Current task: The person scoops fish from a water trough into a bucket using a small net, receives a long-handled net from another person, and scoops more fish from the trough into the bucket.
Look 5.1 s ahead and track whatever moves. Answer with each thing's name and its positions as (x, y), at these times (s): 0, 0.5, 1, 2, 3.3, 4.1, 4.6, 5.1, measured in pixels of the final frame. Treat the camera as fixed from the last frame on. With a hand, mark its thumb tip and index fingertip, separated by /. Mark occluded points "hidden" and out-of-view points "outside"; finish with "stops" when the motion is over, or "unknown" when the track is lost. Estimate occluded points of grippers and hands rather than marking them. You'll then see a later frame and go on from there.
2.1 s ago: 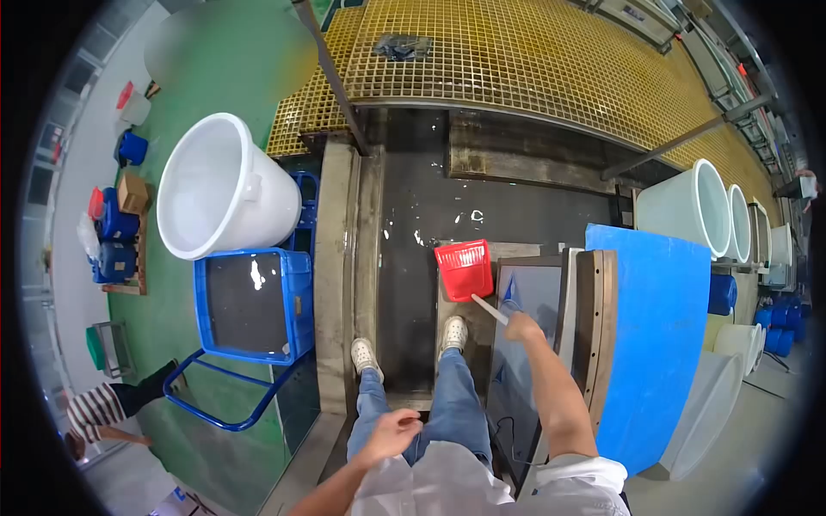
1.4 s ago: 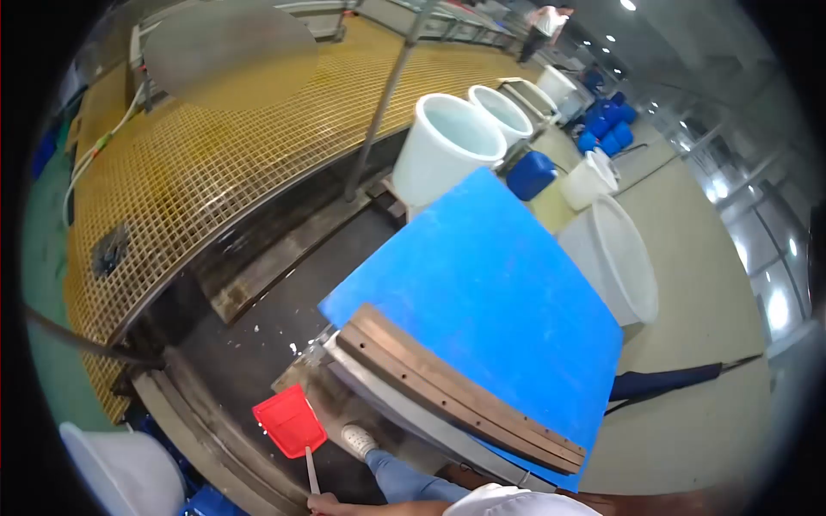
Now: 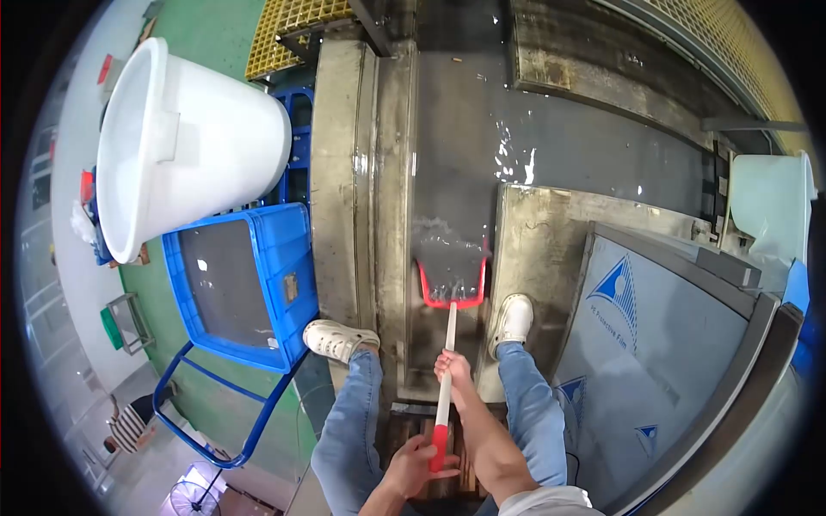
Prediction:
red scoop with white handle: (453, 284) (453, 224) hidden hidden (459, 364) (450, 238) (324, 130) hidden
left hand: (434, 449)/(442, 446) (461, 447)/(465, 438) unknown
right hand: (444, 347)/(446, 356) (453, 322)/(455, 326) (359, 420)/(368, 451) unknown

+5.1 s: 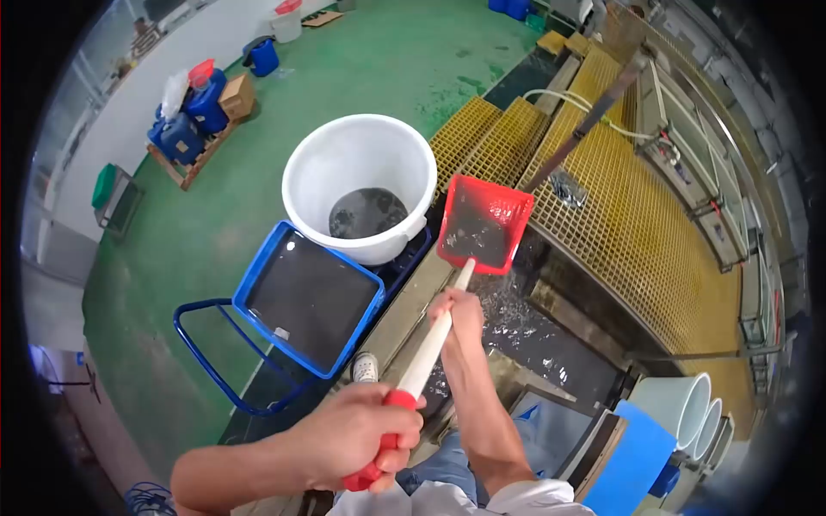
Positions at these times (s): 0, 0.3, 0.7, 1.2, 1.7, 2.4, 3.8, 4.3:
red scoop with white handle: (481, 230) (365, 180) (324, 143) (506, 224) (453, 406) (464, 364) (442, 194) (368, 148)
left hand: (421, 425)/(423, 413) (269, 347)/(306, 349) (268, 345)/(291, 345) (410, 435)/(421, 441) (447, 439)/(447, 441) (442, 442)/(441, 443) (361, 495)/outside (228, 316)/(241, 327)
right hand: (450, 290)/(450, 297) (379, 231)/(379, 233) (345, 230)/(356, 222) (465, 334)/(468, 331) (425, 436)/(424, 436) (440, 401)/(441, 402) (419, 285)/(414, 289) (348, 223)/(360, 221)

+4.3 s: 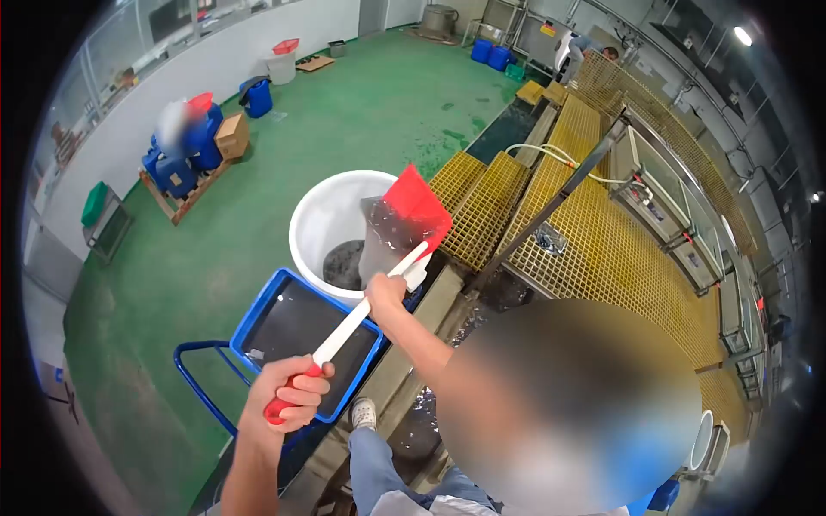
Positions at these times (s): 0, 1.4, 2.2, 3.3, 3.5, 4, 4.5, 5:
red scoop with white handle: (410, 218) (445, 438) (466, 387) (467, 390) (467, 389) (472, 386) stops
left hand: (307, 359)/(326, 369) (450, 467)/(451, 468) (448, 453)/(447, 451) (458, 456)/(462, 458) (458, 457)/(462, 459) (471, 426)/(476, 427) (462, 459)/(461, 461) (473, 436)/(472, 439)
right hand: (377, 279)/(385, 276) (422, 464)/(422, 465) (462, 393)/(463, 386) (449, 429)/(449, 429) (448, 431)/(448, 430) (451, 419)/(451, 421) (447, 430)/(447, 431) (450, 417)/(450, 418)

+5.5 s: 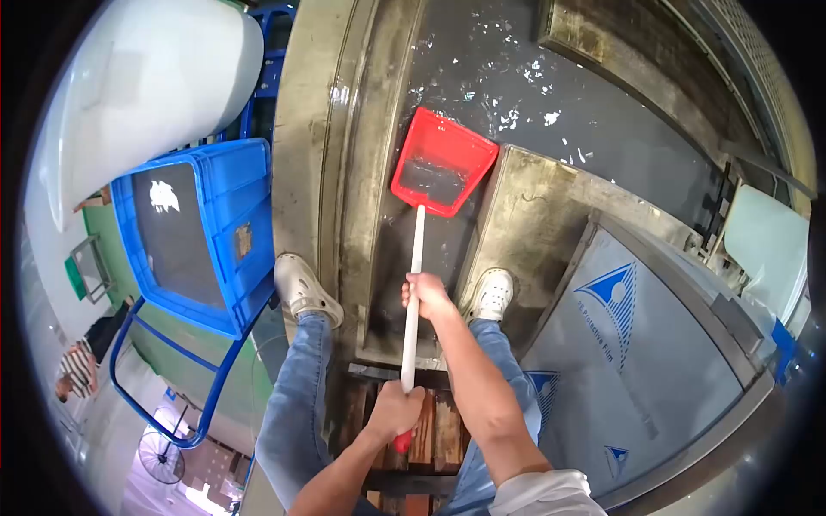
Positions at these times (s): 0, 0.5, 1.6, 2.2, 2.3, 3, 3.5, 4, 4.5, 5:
red scoop with white handle: (440, 165) (435, 168) (704, 168) (631, 287) (635, 289) (685, 310) (691, 305) (681, 276) (664, 262) (654, 255)
left hand: (419, 390)/(414, 408) (463, 427)/(454, 433) outside (589, 492)/(594, 487) (601, 486)/(605, 487) (647, 455)/(650, 461) (640, 453)/(642, 466) (649, 446)/(649, 458) (630, 437)/(635, 458) (619, 435)/(625, 454)
right hand: (408, 270)/(410, 274) (417, 308)/(413, 298) (529, 450)/(528, 421) (559, 358)/(552, 360) (566, 357)/(557, 363) (600, 385)/(596, 394) (619, 388)/(614, 404) (613, 380)/(605, 394) (605, 378)/(597, 398) (598, 375)/(589, 396)

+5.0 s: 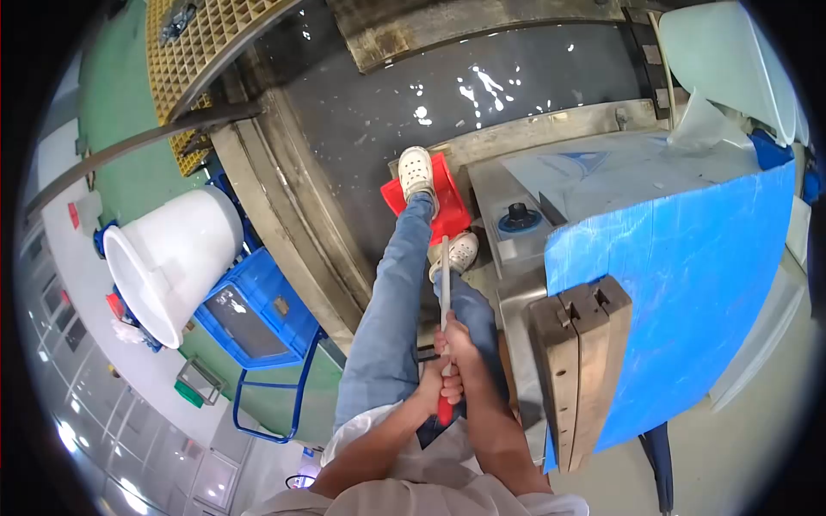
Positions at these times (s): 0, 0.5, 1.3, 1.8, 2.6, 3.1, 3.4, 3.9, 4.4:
red scoop with white handle: (438, 206) (437, 207) (347, 273) (357, 299) (299, 220) (150, 335) (112, 423) (107, 436) (85, 401)
left hand: (448, 355)/(451, 371) (461, 358)/(459, 372) (352, 393)/(355, 400) (354, 357)/(348, 361) (359, 364)/(359, 363) (224, 470)/(227, 471) (173, 510)/(176, 512) (157, 485)/(156, 489) (186, 475)/(192, 482)
right hand: (451, 310)/(440, 327) (455, 311)/(443, 327) (371, 327)/(373, 332) (376, 329)/(378, 332) (338, 290)/(340, 292) (224, 353)/(227, 357) (158, 417)/(159, 424) (125, 412)/(128, 407) (134, 412)/(130, 406)

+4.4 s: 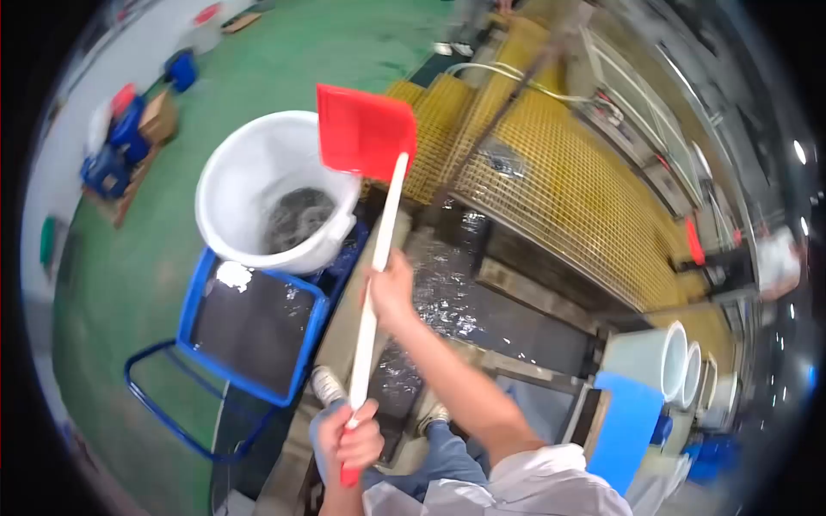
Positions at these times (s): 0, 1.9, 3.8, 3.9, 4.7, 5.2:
red scoop with white handle: (369, 135) hidden (481, 220) (495, 277) (415, 397) (424, 353)

